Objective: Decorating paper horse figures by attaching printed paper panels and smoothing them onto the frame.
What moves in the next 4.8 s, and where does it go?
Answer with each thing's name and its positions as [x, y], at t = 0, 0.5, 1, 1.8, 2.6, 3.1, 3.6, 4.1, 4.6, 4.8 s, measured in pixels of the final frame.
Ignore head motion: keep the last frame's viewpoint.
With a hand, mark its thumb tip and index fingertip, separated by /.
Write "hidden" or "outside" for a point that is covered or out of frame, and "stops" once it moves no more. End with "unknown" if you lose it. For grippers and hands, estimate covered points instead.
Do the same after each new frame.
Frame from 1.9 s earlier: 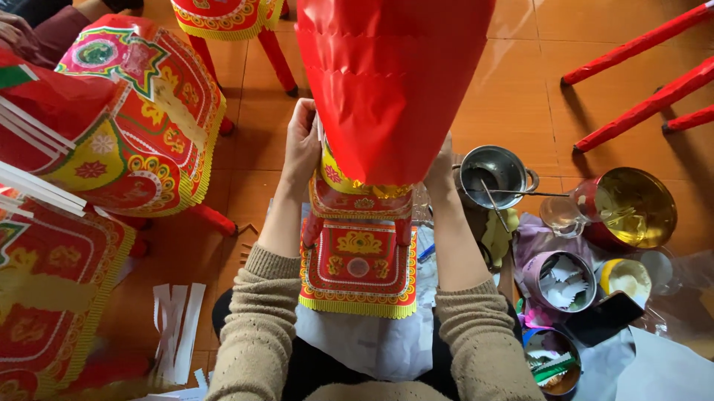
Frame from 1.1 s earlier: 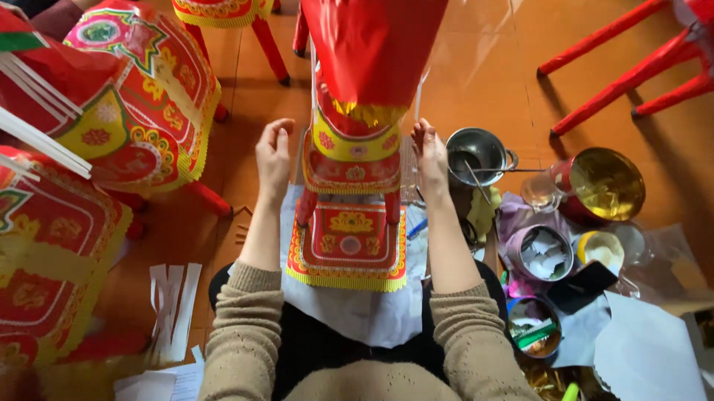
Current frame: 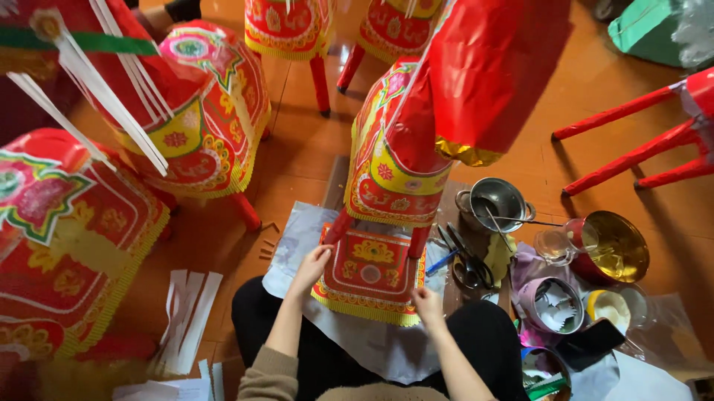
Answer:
glue swab stick with white tip: [499, 229] [499, 229] [499, 229] [487, 219] [462, 274] [428, 184] [424, 187] [484, 226] [531, 135] [523, 153]
left hand: [329, 250]/[336, 248] [376, 205]/[383, 192] [468, 139]/[432, 90] [475, 131]/[440, 85] [406, 91]/[403, 76] [394, 110]/[403, 89] [421, 110]/[419, 83] [485, 129]/[437, 89] [467, 126]/[445, 90] [470, 130]/[448, 89]
right hand: [411, 292]/[411, 298] [398, 302]/[399, 302] [404, 297]/[402, 304] [477, 233]/[489, 222] [470, 284]/[462, 274] [431, 215]/[431, 202] [428, 215]/[423, 203] [490, 267]/[482, 257] [540, 196]/[535, 183] [544, 196]/[546, 186]

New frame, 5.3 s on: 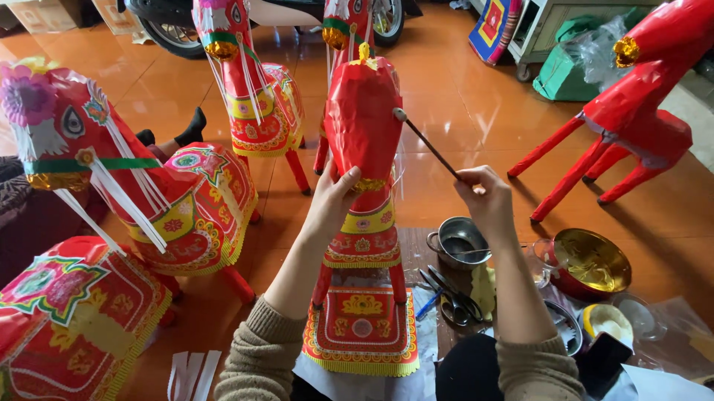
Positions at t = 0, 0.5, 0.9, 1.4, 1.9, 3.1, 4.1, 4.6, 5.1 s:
glue swab stick with white tip: [433, 150] [417, 118] [386, 115] [369, 137] [364, 137] [457, 264] [348, 233] [390, 228] [393, 223]
left hand: [360, 165]/[351, 143] [353, 164]/[335, 141] [349, 171]/[343, 148] [351, 172]/[339, 143] [349, 171]/[340, 144] [354, 179]/[332, 155] [298, 157]/[333, 146] stops
right hand: [455, 185]/[456, 178] [459, 151]/[450, 146] [415, 124]/[411, 113] [393, 139]/[397, 145] [406, 144]/[399, 139] [466, 279]/[463, 280] [359, 270]/[348, 260] [386, 270]/[385, 259] [397, 264]/[387, 253]

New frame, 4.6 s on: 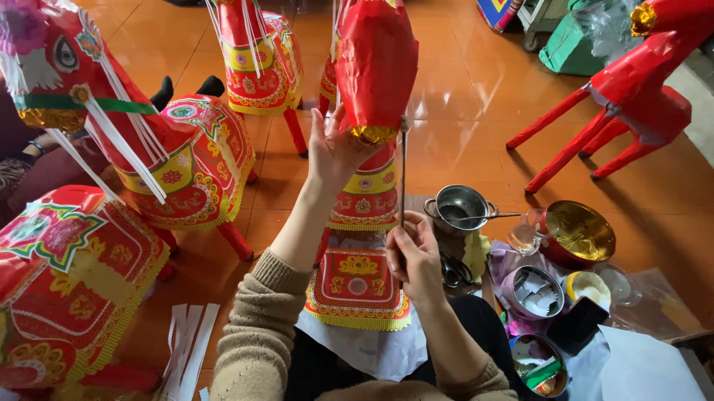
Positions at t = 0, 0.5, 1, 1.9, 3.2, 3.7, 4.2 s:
red paper horse with undecorated head and printed body panels: [368, 145] [368, 142] [368, 148] [382, 149] [368, 143] [363, 145] [381, 150]
glue swab stick with white tip: [403, 187] [404, 183] [403, 185] [469, 209] [420, 148] [464, 213] [464, 76]
left hand: [311, 108]/[344, 100] [315, 108]/[348, 100] [316, 107]/[349, 97] [332, 108]/[367, 98] [367, 148]/[386, 149] [425, 188]/[413, 163] [321, 248]/[311, 236]
right hand: [396, 227]/[395, 217] [405, 223]/[396, 212] [404, 224]/[391, 214] [478, 226]/[475, 224] [440, 178]/[435, 166] [470, 239]/[468, 230] [481, 118]/[480, 110]

